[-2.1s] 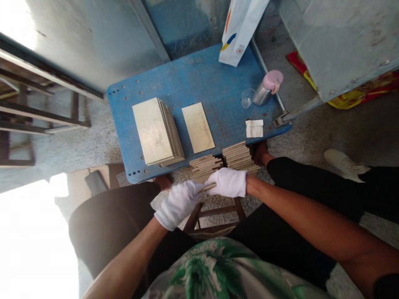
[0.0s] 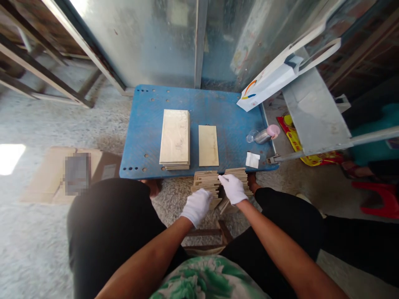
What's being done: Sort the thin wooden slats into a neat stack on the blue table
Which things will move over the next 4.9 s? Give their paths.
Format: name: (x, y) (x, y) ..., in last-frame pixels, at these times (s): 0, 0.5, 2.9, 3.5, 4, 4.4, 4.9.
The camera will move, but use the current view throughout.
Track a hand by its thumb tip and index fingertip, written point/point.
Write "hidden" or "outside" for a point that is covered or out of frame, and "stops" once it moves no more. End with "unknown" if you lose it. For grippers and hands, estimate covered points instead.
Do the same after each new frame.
thin wooden slat with dark smudges: (208, 145) (208, 143) (225, 161) (229, 199) (227, 217) (216, 219) (205, 215)
left hand: (210, 198)/(209, 199) (216, 215)/(211, 212) (222, 167)/(224, 170) (216, 220)/(206, 225) unknown
right hand: (220, 176)/(221, 178) (197, 160)/(219, 149) (238, 139)/(237, 141) (260, 178)/(253, 175) (245, 229)/(239, 220) (232, 230)/(227, 224) (210, 219)/(212, 215)

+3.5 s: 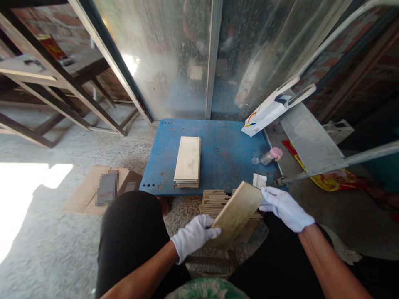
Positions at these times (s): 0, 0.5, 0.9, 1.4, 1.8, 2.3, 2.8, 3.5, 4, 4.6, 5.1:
thin wooden slat with dark smudges: (236, 215) (234, 235) (224, 240) (213, 236) (216, 233) (214, 229) stops
thin pale wooden slat: (188, 159) (188, 159) (188, 159) (188, 159) (188, 159) (188, 159) (188, 159) (188, 159) (190, 155) (189, 154) (191, 167)
right hand: (261, 192)/(257, 191) (249, 240)/(245, 234) (239, 247)/(235, 242) (219, 239)/(221, 237) (218, 235)/(220, 233) (216, 232)/(221, 232) (214, 205)/(216, 210) (214, 190)/(216, 194) (207, 193)/(213, 194) (207, 192)/(213, 194) (213, 168)/(210, 171)

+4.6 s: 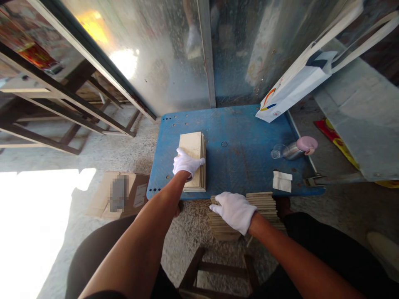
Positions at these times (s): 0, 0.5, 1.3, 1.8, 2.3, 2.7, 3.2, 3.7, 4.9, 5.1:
thin pale wooden slat: (190, 156) (189, 176) (200, 214) (181, 215) (188, 209) (187, 208) (177, 210) stops
thin pale wooden slat: hidden (192, 156) (192, 156) (192, 156) (192, 156) (192, 156) (192, 156) (192, 161) (194, 168) (193, 178)
left hand: (205, 160)/(181, 152) (206, 195)/(173, 177) (199, 240)/(188, 195) unknown
right hand: (211, 206)/(219, 205) (213, 181)/(212, 181) (205, 210)/(207, 209) (188, 213)/(194, 209) (191, 208)/(196, 204) (190, 205)/(194, 204) (188, 204)/(192, 198) (203, 181)/(206, 180) (197, 184)/(205, 184) (198, 199)/(204, 198)

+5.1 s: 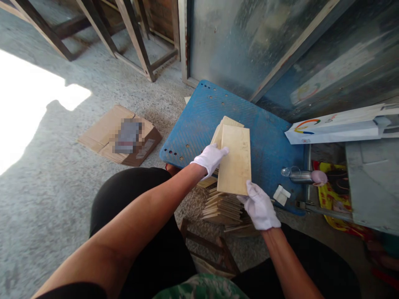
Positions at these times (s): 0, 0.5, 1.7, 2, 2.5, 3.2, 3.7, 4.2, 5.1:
thin pale wooden slat: (234, 160) (239, 177) (200, 189) (201, 185) stops
thin wooden slat with dark specks: hidden (224, 143) (224, 143) (224, 143) (224, 143) (225, 145) (226, 145) (226, 146) (234, 161)
right hand: (248, 182)/(244, 183) (265, 190)/(263, 182) (209, 194)/(210, 189) (206, 186)/(207, 184) (212, 182)/(212, 182) (232, 165)/(228, 164) (231, 167)/(230, 168) unknown

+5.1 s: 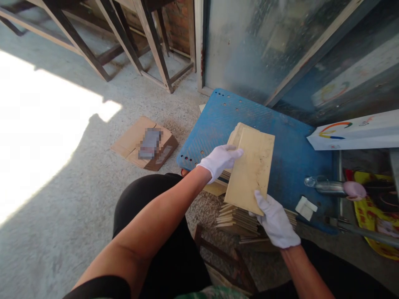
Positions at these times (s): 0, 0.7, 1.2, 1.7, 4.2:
thin wooden slat with dark specks: (251, 169) (270, 199) (268, 215) (229, 205) (222, 190)
left hand: (243, 151)/(241, 148) (258, 198)/(260, 195) (255, 205)/(258, 201) (220, 186)/(228, 182) (234, 183)/(234, 170)
right hand: (255, 193)/(248, 191) (286, 207)/(285, 201) (286, 220)/(285, 214) (249, 218)/(245, 207) (247, 166)/(244, 171)

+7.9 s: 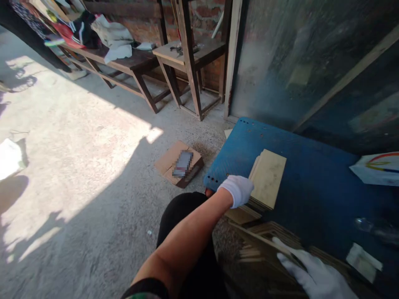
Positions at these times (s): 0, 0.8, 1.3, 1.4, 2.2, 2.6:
thin wooden slat with dark markings: (263, 243) (245, 226) (239, 220) (238, 220) (245, 216) (245, 216)
left hand: (247, 201)/(248, 201) (248, 194)/(250, 189) (248, 194)/(251, 192) (248, 196)/(251, 192) (253, 200)/(255, 194) (257, 200)/(256, 192)

